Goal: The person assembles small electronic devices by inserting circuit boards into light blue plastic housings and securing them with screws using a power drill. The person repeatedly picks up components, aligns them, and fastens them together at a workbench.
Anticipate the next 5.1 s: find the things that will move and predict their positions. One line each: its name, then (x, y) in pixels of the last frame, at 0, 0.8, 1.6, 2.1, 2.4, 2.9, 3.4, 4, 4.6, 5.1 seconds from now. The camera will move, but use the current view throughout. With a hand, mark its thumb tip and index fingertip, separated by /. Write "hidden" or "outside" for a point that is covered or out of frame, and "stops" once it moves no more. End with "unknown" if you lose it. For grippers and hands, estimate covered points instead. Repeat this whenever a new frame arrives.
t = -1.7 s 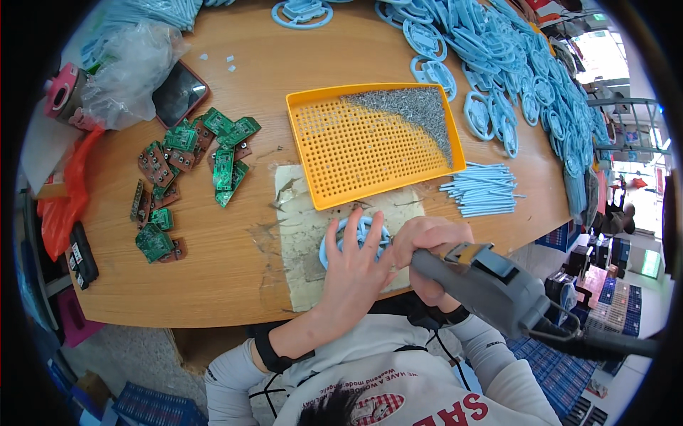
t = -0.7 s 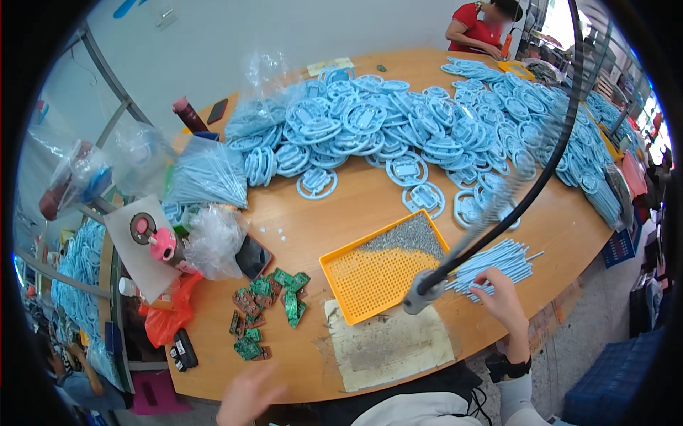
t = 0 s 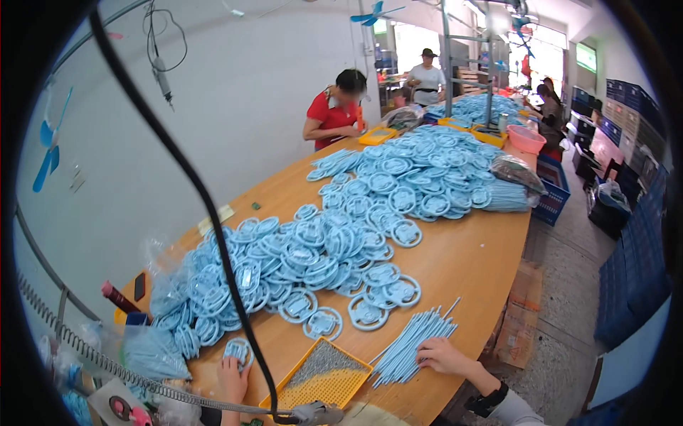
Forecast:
light blue wheel housing base: (238, 354) (212, 371) outside outside outside outside outside stops
thin light blue rod: hidden (386, 379) (388, 417) outside outside outside (376, 423) (380, 418) stops
left hand: (249, 369)/(239, 364) (225, 376)/(217, 370) outside outside outside outside outside outside outside outside
right hand: (421, 366)/(419, 362) (389, 379)/(385, 370) (389, 425)/(377, 425) outside outside outside outside stops

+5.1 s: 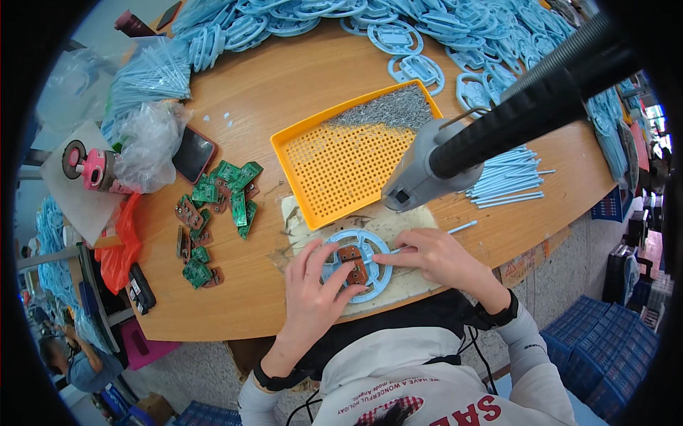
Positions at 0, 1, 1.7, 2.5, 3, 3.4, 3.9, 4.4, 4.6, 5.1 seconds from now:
grey electric screwdriver: (429, 167) (429, 167) (469, 195) (409, 82) (402, 85) (422, 89) (456, 285) (420, 336) (425, 323) (472, 139)
light blue wheel housing base: (356, 266) (376, 256) (382, 256) stops
thin light blue rod: (429, 241) (433, 224) (360, 223) stops
small brown circuit board: (353, 265) (372, 255) (378, 255) stops
left hand: (359, 286)/(350, 266) (382, 278)/(373, 253) (388, 278)/(380, 253) (392, 282)/(383, 258) (391, 283)/(382, 258) (392, 281)/(383, 256) (390, 279)/(378, 254) (388, 278)/(378, 253) (390, 277)/(379, 253) (393, 281)/(383, 255)
right hand: (409, 260)/(376, 259) (430, 247)/(395, 247) (391, 202)/(425, 148) (344, 105)/(346, 86) (337, 112)/(345, 92) (377, 97)/(355, 74) (421, 337)/(408, 259) (390, 359)/(380, 287) (398, 360)/(383, 286) (471, 165)/(412, 106)

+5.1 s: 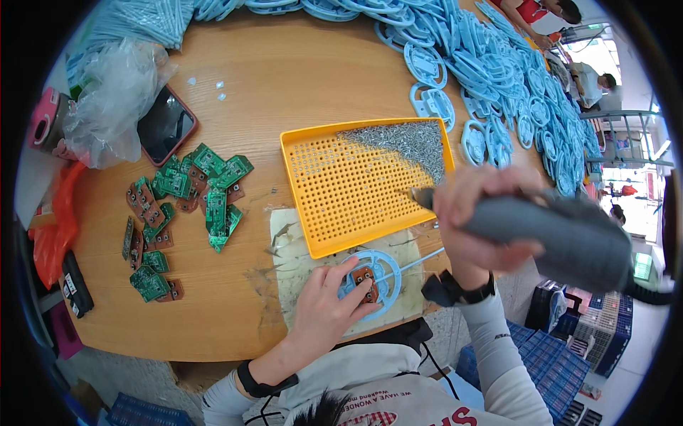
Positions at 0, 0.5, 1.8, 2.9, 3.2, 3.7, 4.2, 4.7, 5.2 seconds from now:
grey electric screwdriver: (534, 232) (482, 159) (542, 322) (472, 330) (467, 334) (457, 333) (503, 351) (500, 367) (499, 366)
left hand: (371, 308)/(369, 284) (369, 308)/(365, 286) (373, 312)/(380, 300) (366, 331)/(363, 321) (362, 328)/(358, 322) (363, 324)/(360, 318) (364, 318)/(362, 310) (370, 332)/(368, 324) (374, 333)/(373, 326)
right hand: (542, 263)/(487, 176) (451, 167)/(416, 126) (574, 358)/(523, 318) (448, 377)/(424, 299) (430, 380)/(406, 301) (417, 371)/(390, 302) (496, 393)/(456, 336) (507, 407)/(455, 371) (503, 405)/(460, 366)

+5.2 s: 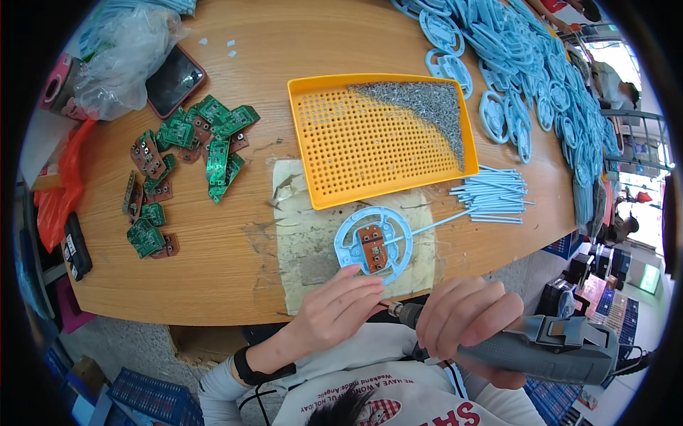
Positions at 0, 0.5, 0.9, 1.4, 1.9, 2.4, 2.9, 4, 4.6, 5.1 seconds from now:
grey electric screwdriver: (521, 343) (505, 349) (494, 339) (467, 349) (449, 363) (464, 341) (558, 169) (565, 227) (491, 334) (466, 353)
left hand: (379, 304)/(378, 295) (375, 311)/(375, 300) (355, 294)/(367, 267) (349, 289)/(370, 266) (357, 287)/(365, 265) (360, 284)/(371, 262) (351, 287)/(369, 267) (350, 286)/(366, 266) (355, 288)/(372, 263) (357, 286)/(372, 264)
right hand: (521, 393)/(475, 340) (503, 401)/(454, 345) (483, 398)/(434, 333) (451, 395)/(424, 322) (409, 355)/(408, 333) (455, 379)/(411, 309) (564, 187)/(508, 112) (569, 295)/(522, 189) (467, 377)/(439, 316) (429, 382)/(422, 312)

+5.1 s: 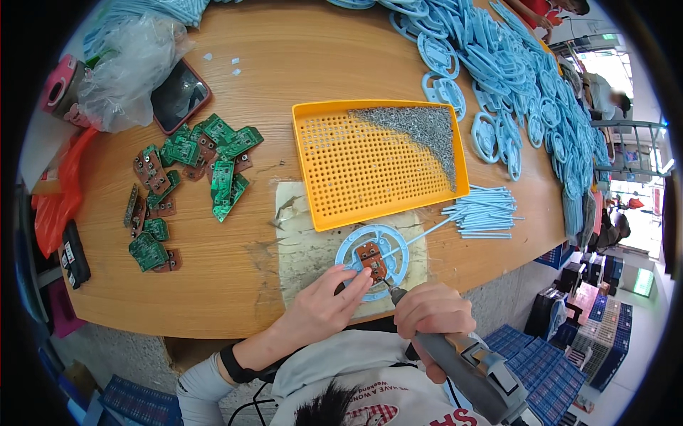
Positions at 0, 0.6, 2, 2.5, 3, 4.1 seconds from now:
grey electric screwdriver: (459, 360) (540, 289) (480, 218) stops
light blue wheel housing base: (371, 262) (357, 273) (352, 281) (353, 288) (355, 287) (350, 279)
thin light blue rod: (419, 236) (419, 236) (419, 236) (419, 236) (419, 236) (423, 263)
small brown circuit board: (371, 263) (356, 271) (351, 283) hidden hidden hidden
light blue wheel housing cover: hidden hidden (528, 141) (357, 286) (354, 286) (349, 277)
left hand: (354, 301)/(368, 280) (330, 306)/(346, 288) (309, 300)/(304, 273) (323, 298)/(319, 266) (321, 298)/(318, 266) (334, 283)/(330, 249)
right hand: (425, 388)/(418, 325) (495, 300)/(472, 237) (517, 152)/(532, 125) (369, 304)/(361, 258) (363, 302)/(350, 259) (334, 305)/(332, 246)

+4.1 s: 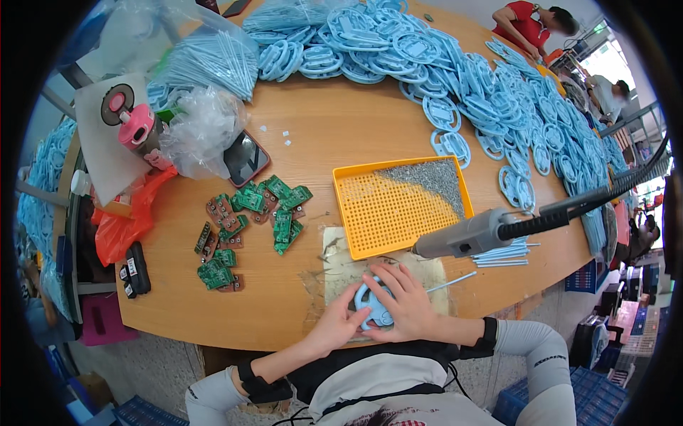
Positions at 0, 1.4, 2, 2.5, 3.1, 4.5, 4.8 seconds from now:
grey electric screwdriver: (465, 236) (465, 236) (465, 236) (480, 260) (529, 287) (538, 219) (514, 210)
light blue wheel housing base: (381, 304) (405, 346) (397, 321) (381, 308) (395, 302) (398, 285) (409, 272)
thin light blue rod: (440, 286) (500, 288) (428, 290) (415, 291) (445, 256) stops
light blue wheel housing cover: (380, 300) (405, 337) (394, 323) (381, 312) (394, 305) (398, 288) (409, 275)
yellow perforated screw tray: (402, 206) (402, 206) (402, 206) (402, 206) (399, 206) (377, 195) (377, 195)
left hand: (369, 310)/(366, 284) (391, 364)/(384, 332) (402, 339)/(399, 317) (379, 347)/(400, 332) (370, 169)/(357, 169) (388, 327)/(407, 304) (400, 314)/(419, 293)
right hand: (369, 328)/(366, 277) (416, 332)/(393, 314) (424, 322)/(410, 299) (417, 261)/(442, 235) (490, 299)/(486, 272) (532, 231)/(506, 207) (494, 225)/(482, 202)

